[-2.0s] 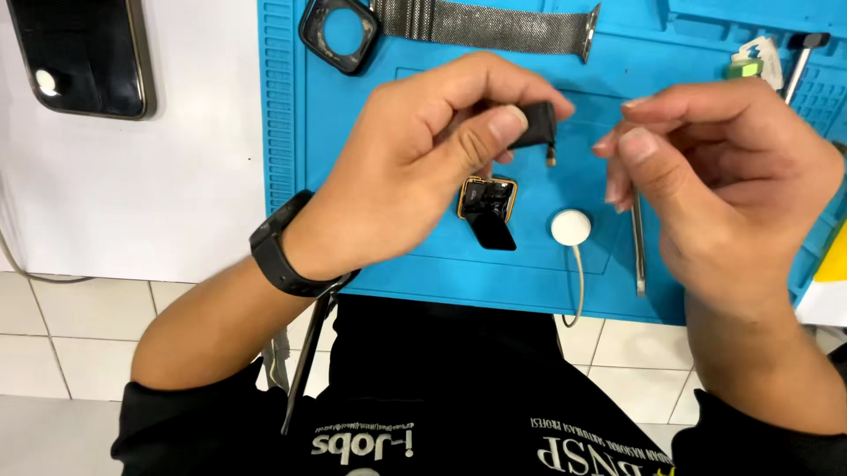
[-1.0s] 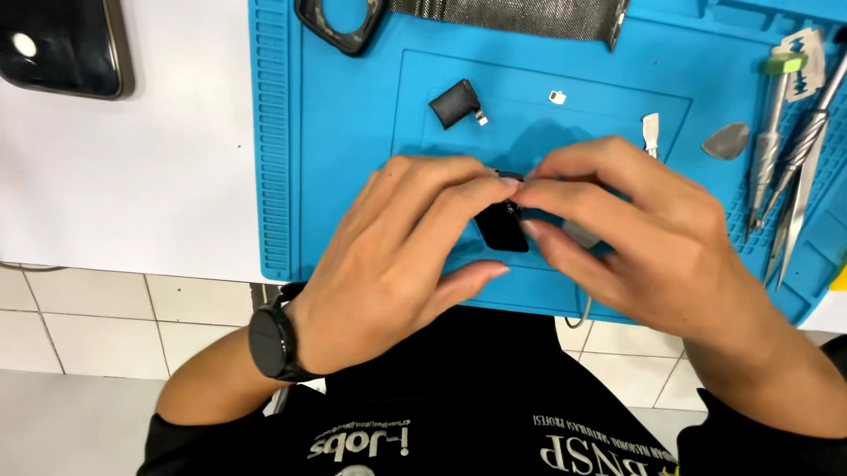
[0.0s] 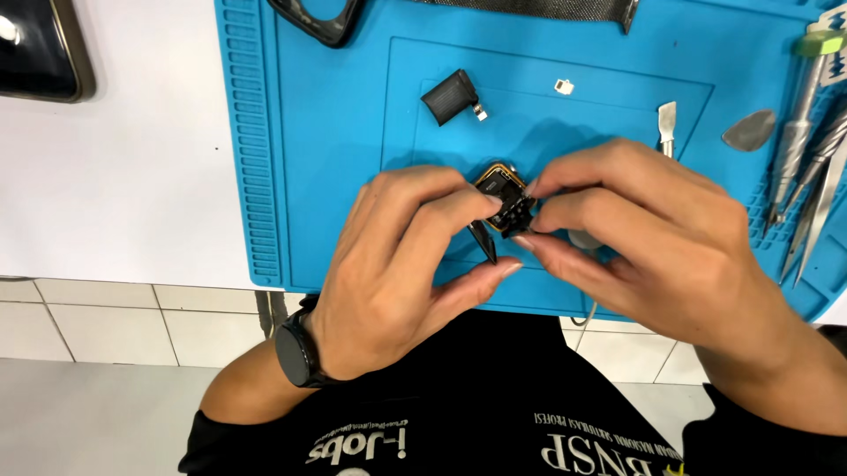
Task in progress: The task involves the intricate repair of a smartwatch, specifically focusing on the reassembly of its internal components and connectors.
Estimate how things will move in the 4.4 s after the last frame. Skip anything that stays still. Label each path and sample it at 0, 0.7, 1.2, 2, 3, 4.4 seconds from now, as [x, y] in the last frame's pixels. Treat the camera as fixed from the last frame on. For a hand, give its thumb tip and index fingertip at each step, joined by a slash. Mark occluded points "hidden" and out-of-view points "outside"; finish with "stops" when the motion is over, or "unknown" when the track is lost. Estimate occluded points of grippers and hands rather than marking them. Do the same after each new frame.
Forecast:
opened smartwatch with attached screen: [500, 202] [501, 191] [496, 195] [498, 192] [493, 186] [512, 208]
left hand: [514, 259]/[488, 204] [502, 245]/[491, 197] [498, 244]/[485, 197] [490, 241]/[483, 194] [484, 239]/[485, 197] [494, 250]/[483, 202]
right hand: [518, 231]/[546, 226] [529, 229]/[548, 218] [524, 232]/[527, 217] [518, 237]/[539, 227] [519, 228]/[538, 225] [513, 224]/[531, 171]

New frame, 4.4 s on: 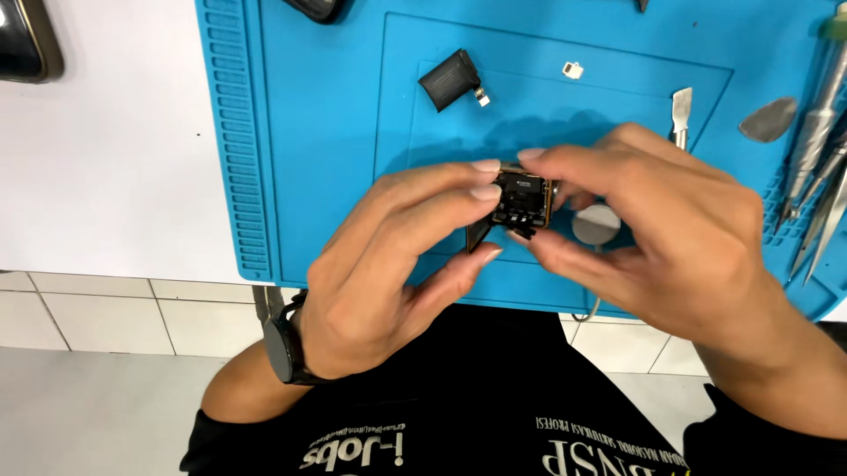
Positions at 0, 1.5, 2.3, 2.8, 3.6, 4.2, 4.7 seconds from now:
opened smartwatch with attached screen: [516, 202] [537, 252] [537, 252] [543, 246] [537, 260] stops
left hand: [496, 246]/[484, 195] [477, 314]/[475, 275] [462, 341]/[479, 290] [496, 326]/[465, 276] [511, 330]/[483, 212] [515, 321]/[488, 218] [525, 306]/[499, 219]
right hand: [515, 218]/[536, 161] [577, 302]/[572, 200] [582, 302]/[596, 196] [573, 299]/[586, 199] [578, 306]/[592, 207] [584, 312]/[590, 206] [581, 307]/[585, 206]

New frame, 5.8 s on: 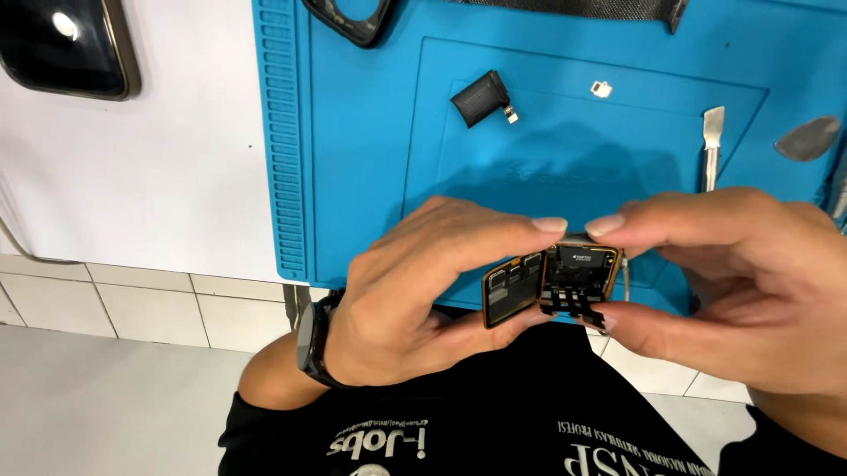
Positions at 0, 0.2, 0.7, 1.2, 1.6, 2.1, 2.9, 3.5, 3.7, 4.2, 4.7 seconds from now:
opened smartwatch with attached screen: [557, 280] [573, 291] [673, 365] [754, 276] [688, 228] [665, 216] [667, 216] [674, 214] [675, 216] [666, 217] [668, 217]
left hand: [550, 303]/[541, 236] [562, 320]/[557, 246] [674, 471]/[704, 333] [751, 370]/[843, 207] [686, 275]/[741, 141] [658, 259]/[699, 129] [669, 252]/[702, 132] [669, 241]/[711, 154] [665, 241]/[708, 159] [655, 238]/[694, 159] [666, 262]/[686, 152]
right hand: [605, 323]/[608, 223] [623, 339]/[631, 232] [707, 410]/[778, 269] [758, 346]/outside [709, 293]/[768, 136] [703, 271]/[729, 127] [731, 229]/[729, 129] [687, 237]/[708, 143] [673, 241]/[700, 154] [676, 229]/[693, 152] [688, 225]/[695, 139]

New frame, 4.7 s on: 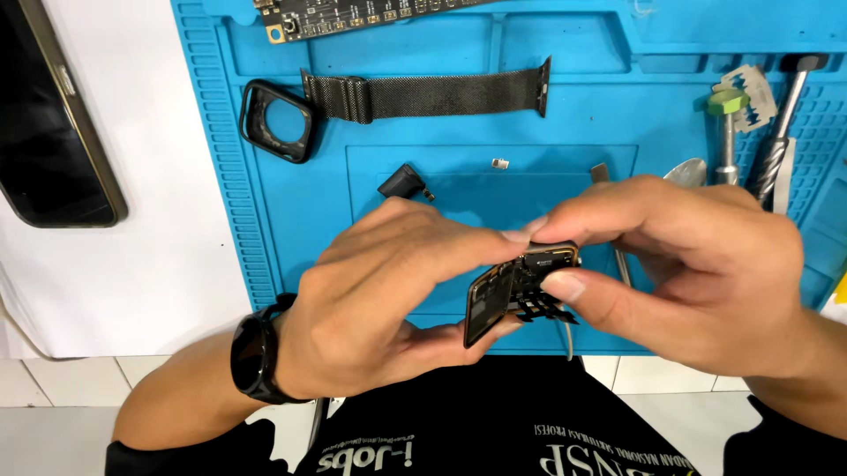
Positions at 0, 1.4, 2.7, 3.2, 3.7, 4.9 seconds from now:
left hand: [518, 327]/[511, 248] [507, 305]/[503, 229] [500, 305]/[501, 246] [507, 317]/[500, 245] [508, 316]/[503, 249] [496, 318]/[500, 235]
right hand: [554, 283]/[545, 218] [584, 271]/[560, 211] [584, 284]/[560, 218] [583, 306]/[552, 230] [586, 298]/[554, 227] [591, 287]/[562, 220]

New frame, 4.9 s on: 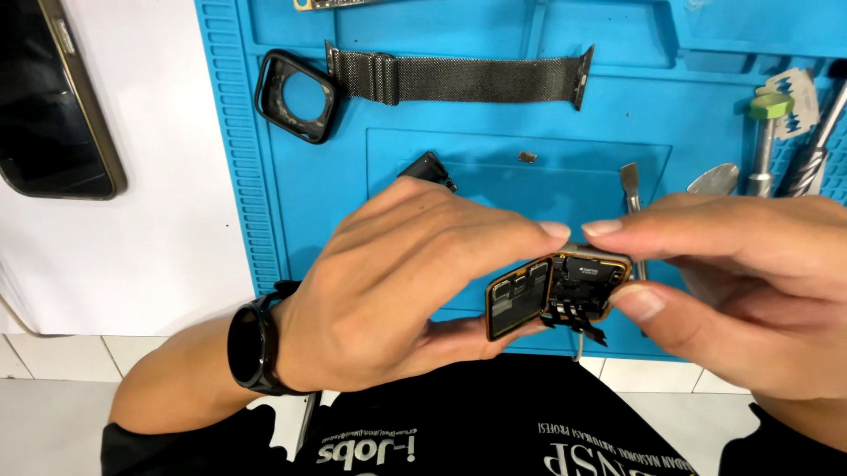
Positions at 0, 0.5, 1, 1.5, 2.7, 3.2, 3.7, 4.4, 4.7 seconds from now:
opened smartwatch with attached screen: [560, 288] [560, 285] [555, 283] [544, 270] [517, 250] [466, 290] [467, 291] [458, 294] [467, 290]
left hand: [536, 325]/[547, 237] [537, 304]/[551, 222] [531, 303]/[549, 222] [530, 303]/[541, 219] [529, 300]/[508, 233] [465, 304]/[454, 282] [453, 298]/[444, 285] [443, 333]/[433, 282] [453, 319]/[450, 296]
right hand: [625, 294]/[600, 222] [625, 296]/[604, 222] [621, 297]/[601, 220] [607, 275]/[588, 210] [563, 238]/[550, 201] [490, 285]/[485, 263] [500, 304]/[497, 293] [491, 296]/[490, 308] [509, 296]/[492, 311]

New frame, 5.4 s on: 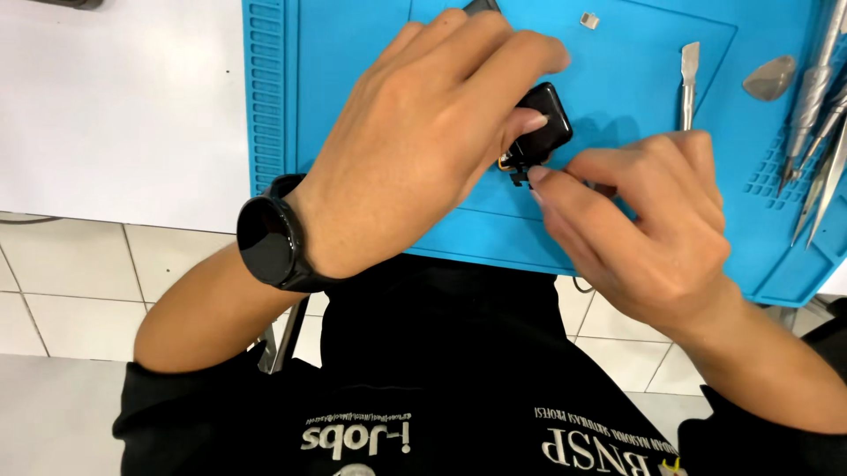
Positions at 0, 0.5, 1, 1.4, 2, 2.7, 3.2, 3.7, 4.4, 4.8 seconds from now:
opened smartwatch with attached screen: [537, 128] [531, 129] [534, 131] [535, 130] [533, 127] [509, 127] [506, 122] [505, 125] [509, 128] [515, 126]
left hand: [546, 103]/[547, 75] [485, 220]/[487, 199] [489, 193]/[496, 198] [492, 190]/[494, 192] [493, 179]/[494, 180] [482, 144]/[466, 147] [489, 147]/[466, 148] [488, 145]/[460, 154] [475, 181]/[469, 193] [479, 183]/[471, 192]
right hand: [559, 165]/[540, 177] [537, 193]/[537, 191] [523, 189]/[522, 195] [517, 203]/[519, 193] [526, 194]/[531, 181] [539, 142]/[577, 99] [522, 138]/[548, 101] [520, 146]/[550, 106] [512, 165]/[548, 148] [517, 166]/[557, 169]

